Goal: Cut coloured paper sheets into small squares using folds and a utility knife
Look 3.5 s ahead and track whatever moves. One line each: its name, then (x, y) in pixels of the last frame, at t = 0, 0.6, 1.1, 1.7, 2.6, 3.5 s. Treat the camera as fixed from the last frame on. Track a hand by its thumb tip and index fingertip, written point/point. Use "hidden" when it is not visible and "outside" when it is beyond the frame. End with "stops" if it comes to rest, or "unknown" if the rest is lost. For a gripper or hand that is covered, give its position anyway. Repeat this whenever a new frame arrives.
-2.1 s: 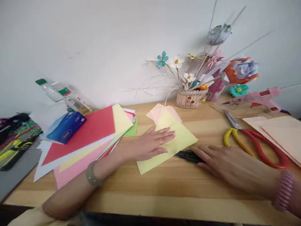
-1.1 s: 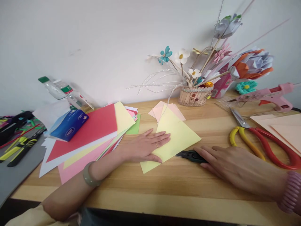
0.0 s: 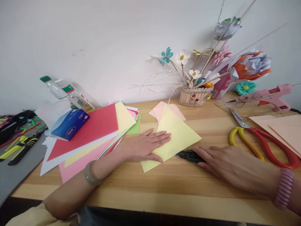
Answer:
yellow paper sheet: hidden hidden (174, 137) (173, 137) (173, 136) (174, 129)
dark green utility knife: (194, 156) (192, 159) (190, 160) (187, 161) (183, 165) (190, 154)
right hand: (200, 160)/(192, 152) (198, 162)/(188, 151) (196, 164)/(189, 155) (192, 165)/(187, 158) (188, 168)/(185, 162) (197, 157)/(188, 148)

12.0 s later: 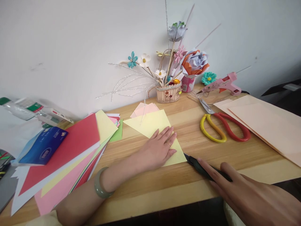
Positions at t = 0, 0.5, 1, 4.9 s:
yellow paper sheet: (158, 133) (157, 134) (158, 134) (155, 164)
dark green utility knife: (207, 171) (203, 164) (200, 158) (182, 124)
left hand: (176, 150)/(176, 134) (177, 150)/(175, 133) (177, 150)/(175, 133) (143, 184)/(145, 160)
right hand: (237, 187)/(199, 162) (231, 179)/(197, 156) (231, 173)/(199, 152) unknown

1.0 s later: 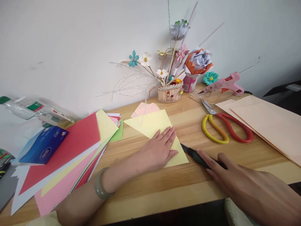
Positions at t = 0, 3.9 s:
yellow paper sheet: (159, 134) (156, 165)
dark green utility knife: (202, 159) (184, 125)
left hand: (178, 151)/(176, 133) (144, 185)/(145, 160)

